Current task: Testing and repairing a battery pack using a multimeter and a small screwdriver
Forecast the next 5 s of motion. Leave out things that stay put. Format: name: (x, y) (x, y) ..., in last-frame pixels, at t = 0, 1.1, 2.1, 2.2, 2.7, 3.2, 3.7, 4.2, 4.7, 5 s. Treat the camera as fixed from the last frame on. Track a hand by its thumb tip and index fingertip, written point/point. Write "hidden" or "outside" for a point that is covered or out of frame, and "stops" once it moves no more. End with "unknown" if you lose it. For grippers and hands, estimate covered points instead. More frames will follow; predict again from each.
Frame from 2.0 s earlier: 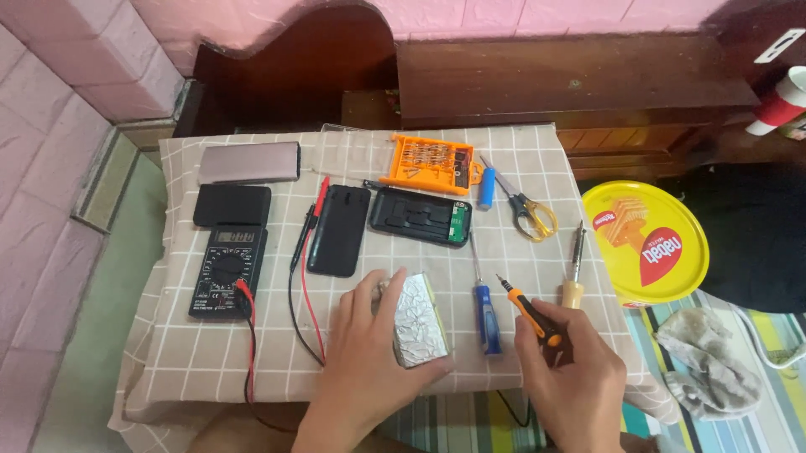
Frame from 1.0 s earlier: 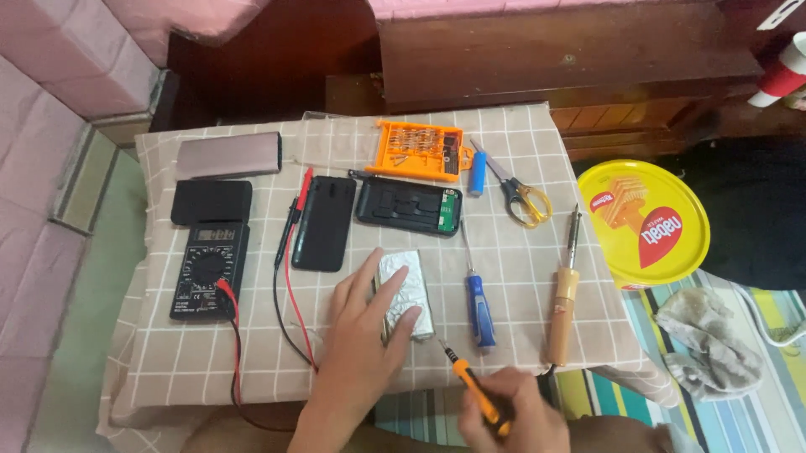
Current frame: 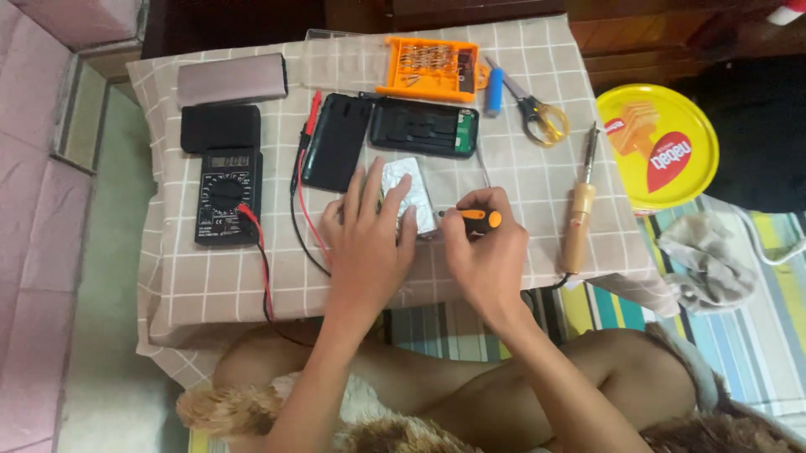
orange and black precision screwdriver: (471, 218) (453, 181) (446, 203) (442, 192) (457, 231) (464, 252) (468, 249) (471, 262) (475, 263) (466, 247)
right hand: (456, 212)/(463, 209) (440, 182)/(439, 172) (429, 201)/(432, 192) (427, 196)/(431, 181) (438, 229)/(440, 224) (449, 250)/(450, 245) (454, 251)/(452, 245) (456, 259)/(455, 255) (459, 260)/(459, 258) (455, 248)/(452, 244)

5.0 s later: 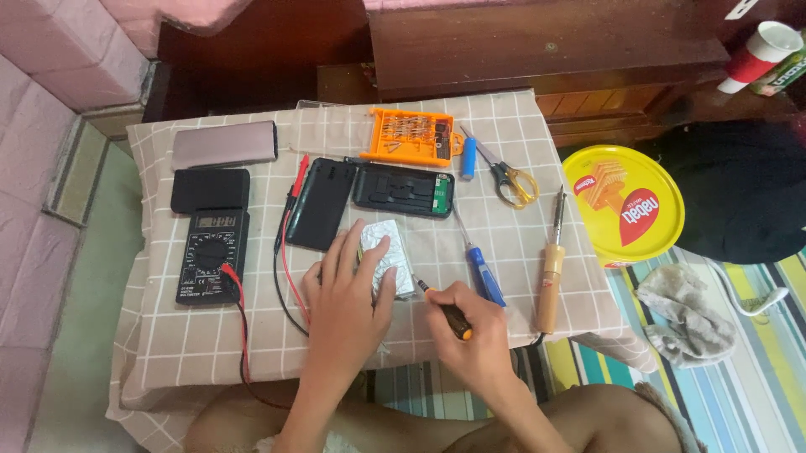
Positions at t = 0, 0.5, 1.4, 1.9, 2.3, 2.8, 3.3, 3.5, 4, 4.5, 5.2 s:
orange and black precision screwdriver: (446, 310) (458, 317) (448, 307) (443, 311) (442, 320) (452, 316) (443, 312) (450, 292) (453, 291) (454, 286) (443, 304)
left hand: (393, 275)/(384, 240) (389, 276)/(385, 240) (368, 285)/(389, 243) (369, 287)/(395, 249) (367, 289)/(394, 251) (366, 290)/(395, 253) (363, 292)/(394, 251) (366, 290)/(394, 255) (365, 290)/(393, 256) (377, 287)/(393, 260) (380, 286)/(392, 261)
right hand: (434, 310)/(432, 307) (446, 317)/(438, 317) (429, 306)/(425, 308) (428, 314)/(424, 315) (429, 324)/(423, 324) (436, 316)/(431, 315) (429, 313)/(424, 311) (435, 294)/(431, 288) (435, 295)/(430, 288) (444, 287)/(442, 283) (433, 305)/(430, 303)

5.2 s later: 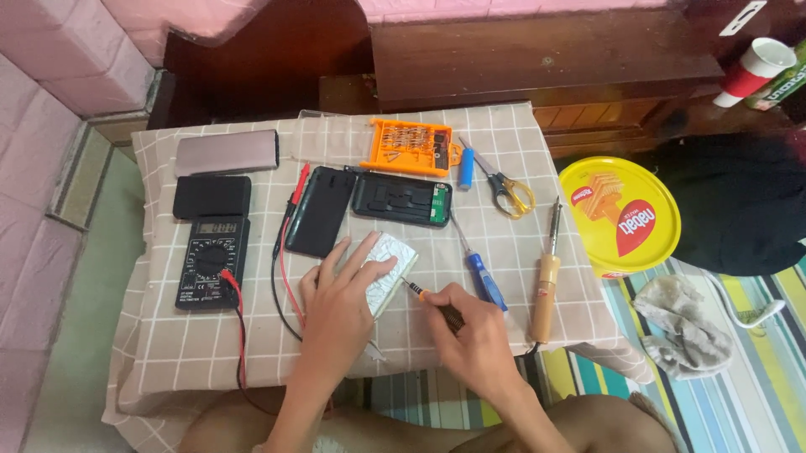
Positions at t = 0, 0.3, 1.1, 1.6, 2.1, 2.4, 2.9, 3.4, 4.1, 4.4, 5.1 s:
silver foil battery cell: (384, 274) (384, 275) (384, 274) (385, 276) (384, 273) (389, 280) (416, 314) (432, 334) stops
orange and black precision screwdriver: (441, 308) (435, 321) (427, 337) (436, 332) (461, 290) (459, 273) (463, 282) stops
left hand: (380, 291)/(392, 267) (377, 292)/(393, 264) (366, 293)/(394, 264) (364, 291)/(387, 254) (398, 291)/(379, 241) (398, 307)/(376, 246) (415, 357)/(398, 280) (430, 388)/(429, 303) (428, 376)/(432, 314) (432, 375)/(432, 310) (423, 375)/(424, 304)
right hand: (431, 310)/(428, 307) (426, 322)/(419, 318) (415, 345)/(411, 342) (419, 335)/(415, 332) (440, 308)/(451, 271) (436, 311)/(446, 267) (411, 360)/(415, 286) (428, 367)/(433, 303) (419, 376)/(422, 311) (425, 375)/(424, 312) (418, 381)/(421, 304)

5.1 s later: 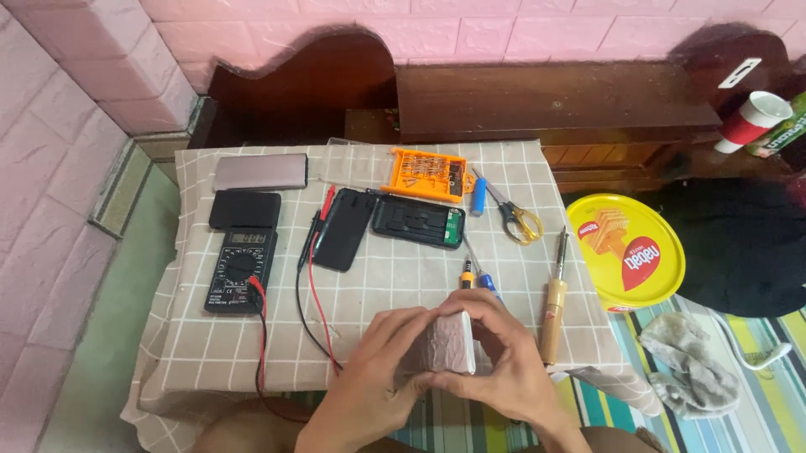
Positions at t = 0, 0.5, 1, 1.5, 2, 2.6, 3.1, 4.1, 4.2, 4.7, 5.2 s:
silver foil battery cell: (447, 345) (460, 351) (413, 333) (430, 344) (423, 343) (418, 320) (410, 314) (391, 328) (391, 328) (393, 336) (395, 314)
blue-handled screwdriver: (486, 283) (486, 283) (486, 283) (486, 283) (486, 283) (492, 294) (502, 303) (511, 346) (442, 329) (454, 336) (445, 341)
left hand: (437, 382)/(440, 315) (448, 386)/(453, 326) (417, 358)/(410, 307) (424, 382)/(411, 308) (419, 375)/(403, 311) (392, 310)/(390, 274) (390, 297)/(386, 269) outside outside (392, 333)/(375, 287) (412, 351)/(384, 302)
right hand: (432, 387)/(437, 315) (436, 380)/(442, 339) (430, 373)/(431, 293) (434, 391)/(429, 322) (427, 397)/(423, 327) (486, 316)/(502, 291) (504, 319)/(508, 311) (530, 357)/(494, 364) (466, 351)/(435, 367) (461, 349)/(461, 323) (443, 369)/(440, 333)

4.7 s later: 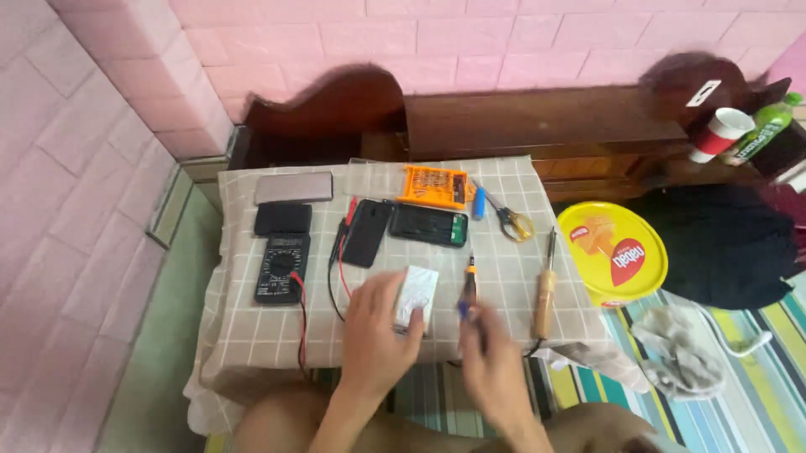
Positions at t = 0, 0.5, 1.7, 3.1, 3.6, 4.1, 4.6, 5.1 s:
blue-handled screwdriver: (463, 307) (454, 314) (454, 309) (451, 306) (456, 315) (456, 334) (458, 338) (448, 330)
left hand: (412, 303)/(397, 264) (428, 326)/(402, 284) (427, 330)/(406, 282) (428, 335)/(405, 287) stops
right hand: (470, 317)/(469, 297) (455, 340)/(451, 310) (451, 329)/(448, 302) (446, 334)/(444, 308) (451, 343)/(449, 313) (457, 354)/(453, 325) (457, 360)/(452, 331) (450, 348)/(448, 319)

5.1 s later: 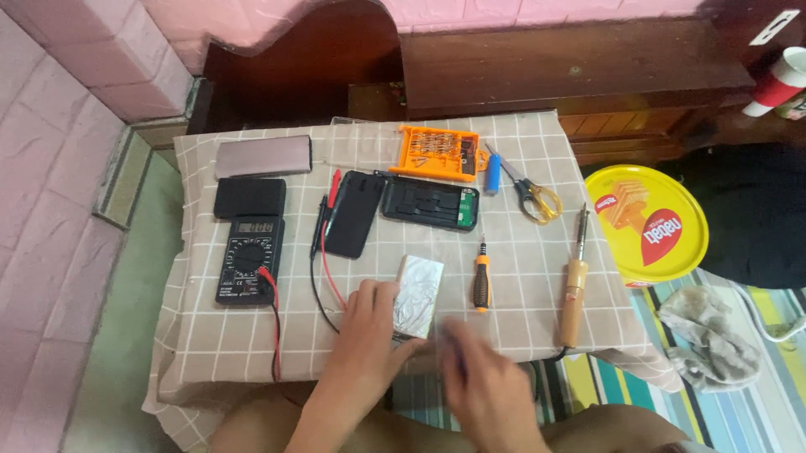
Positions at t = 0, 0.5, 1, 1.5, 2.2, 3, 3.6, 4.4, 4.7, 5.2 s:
blue-handled screwdriver: (450, 342) (438, 340) (438, 328) (441, 344) (436, 341) (446, 348) (447, 338) (441, 341) (463, 332) (469, 341)
right hand: (452, 360)/(449, 325) (442, 350)/(440, 317) (441, 344)/(441, 313) (451, 356)/(449, 324) (443, 352)/(441, 320) (445, 357)/(444, 325) (445, 349)/(444, 320) (448, 355)/(448, 320) (451, 350)/(447, 318) (458, 361)/(457, 330)

